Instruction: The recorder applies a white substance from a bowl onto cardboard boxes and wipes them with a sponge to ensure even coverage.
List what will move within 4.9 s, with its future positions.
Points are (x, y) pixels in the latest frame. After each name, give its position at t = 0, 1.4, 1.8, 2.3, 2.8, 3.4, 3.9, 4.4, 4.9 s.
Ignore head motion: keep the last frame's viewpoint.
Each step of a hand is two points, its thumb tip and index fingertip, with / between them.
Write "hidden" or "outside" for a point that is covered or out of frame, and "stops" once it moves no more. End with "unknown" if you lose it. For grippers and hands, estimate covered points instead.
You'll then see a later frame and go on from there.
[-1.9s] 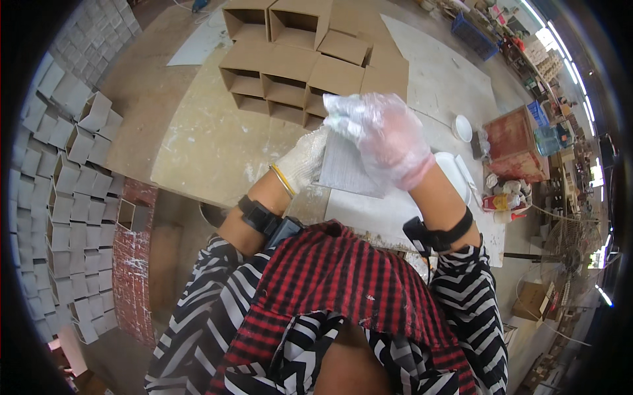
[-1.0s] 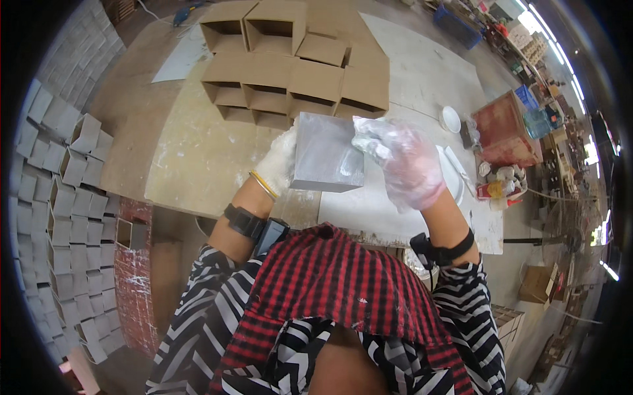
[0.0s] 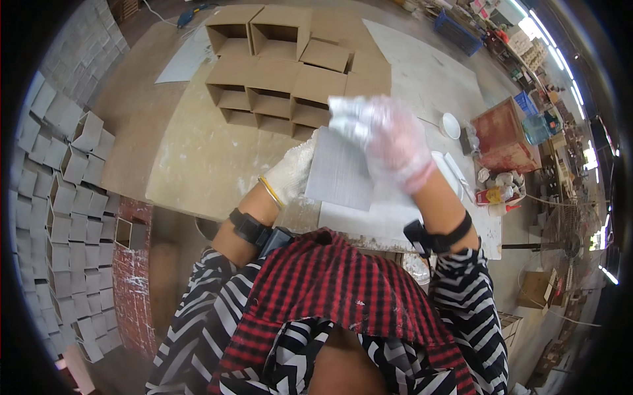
white-coated cardboard box: (339, 168) (325, 155) (330, 159) (332, 157) (334, 173) (332, 179) (334, 170) (323, 150) (316, 153)
green sponge: (345, 122) (342, 163) (353, 143) (324, 179) (320, 138) (308, 152) (328, 117) (303, 205) (314, 194)
left hand: (316, 135)/(335, 145) (301, 138)/(326, 136) (304, 136)/(329, 137) (317, 135)/(337, 139) (323, 142)/(342, 144) (323, 145)/(340, 147) (320, 149)/(332, 144) (306, 127)/(323, 127) (308, 129)/(324, 131)
right hand: (354, 138)/(337, 123) (346, 164)/(336, 142) (361, 158)/(345, 148) (328, 177)/(315, 169) (318, 166)/(306, 146) (306, 165)/(295, 145) (328, 133)/(318, 119) (313, 210)/(294, 197) (319, 194)/(307, 187)

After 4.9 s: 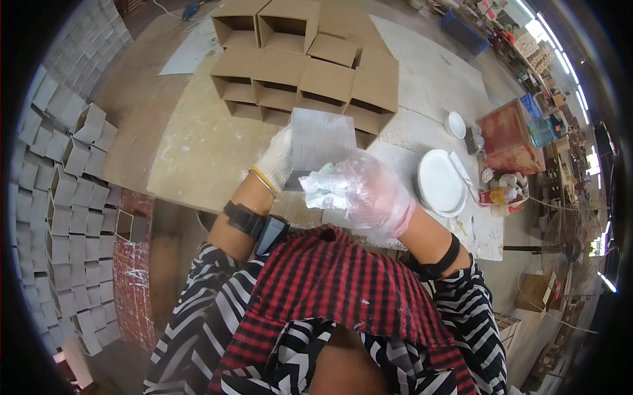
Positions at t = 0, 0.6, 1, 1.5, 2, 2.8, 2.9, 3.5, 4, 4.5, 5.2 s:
white-coated cardboard box: (321, 148) (323, 151) (335, 163) (333, 167) (324, 153) (308, 139) (310, 145) (308, 157) (307, 154) (333, 168) (331, 177)
green sponge: (320, 190) (349, 156) (368, 125) (346, 129) (343, 131) (405, 168) (403, 166) (376, 162) (363, 168) (354, 134) (328, 125)
left hand: (314, 123)/(330, 126) (324, 141)/(331, 135) (311, 135)/(326, 142) (311, 139)/(330, 143) (307, 127)/(324, 128) (276, 130)/(295, 122) (287, 139)/(298, 128) (286, 139)/(305, 132) (282, 142)/(300, 136) (307, 143)/(327, 148) (310, 154)/(326, 156)
right hand: (326, 190)/(314, 182) (347, 174)/(337, 165) (357, 131)/(354, 116) (348, 127)/(342, 114) (348, 155)/(325, 142) (414, 147)/(411, 129) (415, 143)/(408, 126) (393, 132)/(373, 126) (382, 139)/(359, 137) (357, 140)/(349, 126) (334, 129)/(326, 115)

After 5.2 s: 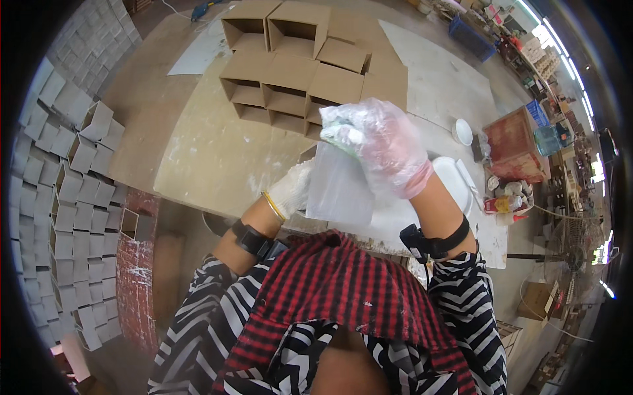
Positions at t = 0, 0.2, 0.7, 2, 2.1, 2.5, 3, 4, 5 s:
white-coated cardboard box: (338, 183) (327, 182) (328, 173) (285, 140) (268, 141) (215, 198) (150, 263) hidden (131, 255)
green sponge: (338, 132) (315, 166) (324, 150) (376, 174) (373, 176) (328, 182) (287, 190) (261, 206) (382, 216)
left hand: (318, 159)/(334, 162) (321, 157)/(336, 158) (309, 147)/(327, 150) (281, 177)/(279, 153) (268, 176)/(264, 150) (181, 212)/(191, 195) (127, 270)/(130, 262) (122, 187)/(118, 175) (276, 36)/(256, 44)
right hand: (344, 137)/(336, 122) (321, 189)/(305, 177) (331, 167)/(315, 155) (383, 155)/(377, 138) (383, 156)/(373, 143) (324, 166)/(319, 154) (279, 193)/(276, 162) (261, 197)/(266, 182) (394, 194)/(382, 191)

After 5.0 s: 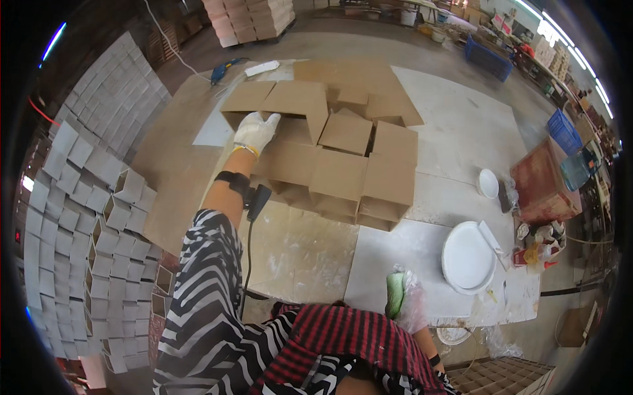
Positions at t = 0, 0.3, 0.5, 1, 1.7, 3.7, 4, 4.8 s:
green sponge: (395, 294) (391, 289) (388, 290) (400, 288) (411, 276) (401, 285) (357, 259) (359, 267)
brown cardboard box: (246, 106) (252, 114) (272, 113) (343, 137) (339, 141) (356, 269) (344, 262) (349, 264)
brown cardboard box: (298, 110) (305, 114) (333, 116) (405, 158) (400, 165) stops
left hand: (279, 116)/(263, 125) (287, 120)/(275, 131) (311, 125)/(296, 136) (381, 159)/(365, 157) (342, 147)/(349, 144) (327, 256)/(336, 249) (331, 258)/(331, 241) (328, 261)/(332, 247)
right hand: (407, 272)/(397, 269) (404, 268)/(393, 264) (403, 268)/(393, 263) (417, 270)/(406, 264) (429, 258)/(411, 254) (400, 276)/(405, 259) (352, 260)/(357, 253) (351, 274)/(351, 267)

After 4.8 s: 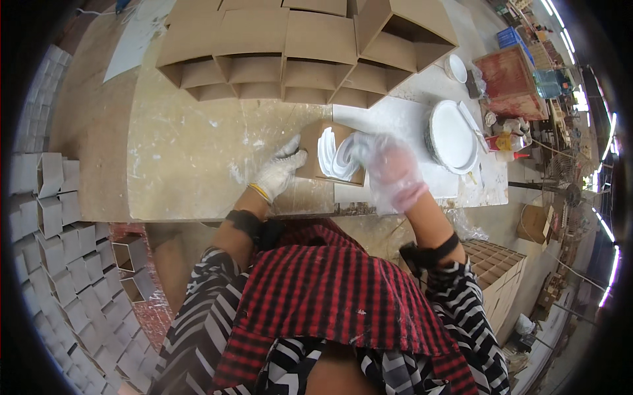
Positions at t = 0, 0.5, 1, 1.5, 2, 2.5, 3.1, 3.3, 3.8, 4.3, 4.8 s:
green sponge: (356, 151) (323, 132) (355, 174) (361, 131) (358, 141) (333, 147) (341, 153) (329, 172) (362, 148) (372, 149) (370, 166)
right hand: (349, 161)/(344, 153) (330, 140)/(326, 126) (356, 180)/(351, 169) (353, 131)/(352, 121) (350, 141)/(354, 136) (330, 146)/(327, 135) (330, 162)/(324, 151) (325, 170)/(317, 170) (359, 146)/(368, 157) (379, 162)/(380, 155) (373, 176)/(372, 169)

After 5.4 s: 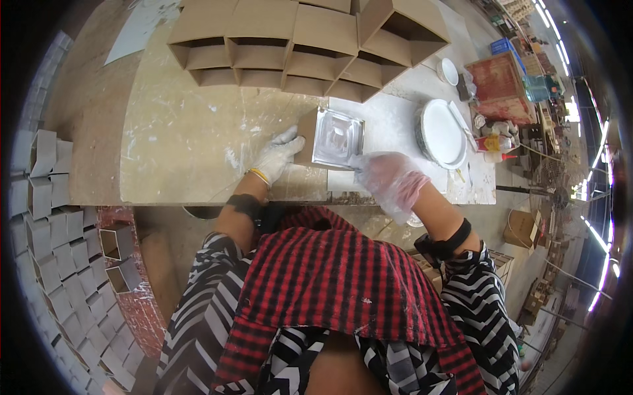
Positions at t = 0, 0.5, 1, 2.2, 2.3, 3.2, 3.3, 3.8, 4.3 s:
green sponge: (360, 168) (344, 169) (365, 156) (330, 164) (339, 153) (337, 139) (366, 142) (401, 151) (374, 142)
brown cardboard box: (331, 137) (329, 142) (330, 147) (329, 143) (328, 146) (323, 146) (326, 141) (351, 133) (347, 135)
left hand: (302, 139)/(297, 129) (301, 143)/(297, 132) (300, 146)/(296, 135) (300, 146)/(299, 139) (300, 148)/(297, 138) (296, 143)/(295, 134) (300, 138)/(301, 130) (354, 172)/(361, 151) (308, 155)/(322, 133)
right hand: (363, 178)/(355, 171) (346, 176)/(334, 161) (371, 149)/(363, 139) (334, 149)/(327, 140) (338, 152)/(335, 140) (343, 131)/(337, 114) (383, 126)/(366, 116) (407, 136)/(402, 127) (378, 138)/(371, 130)

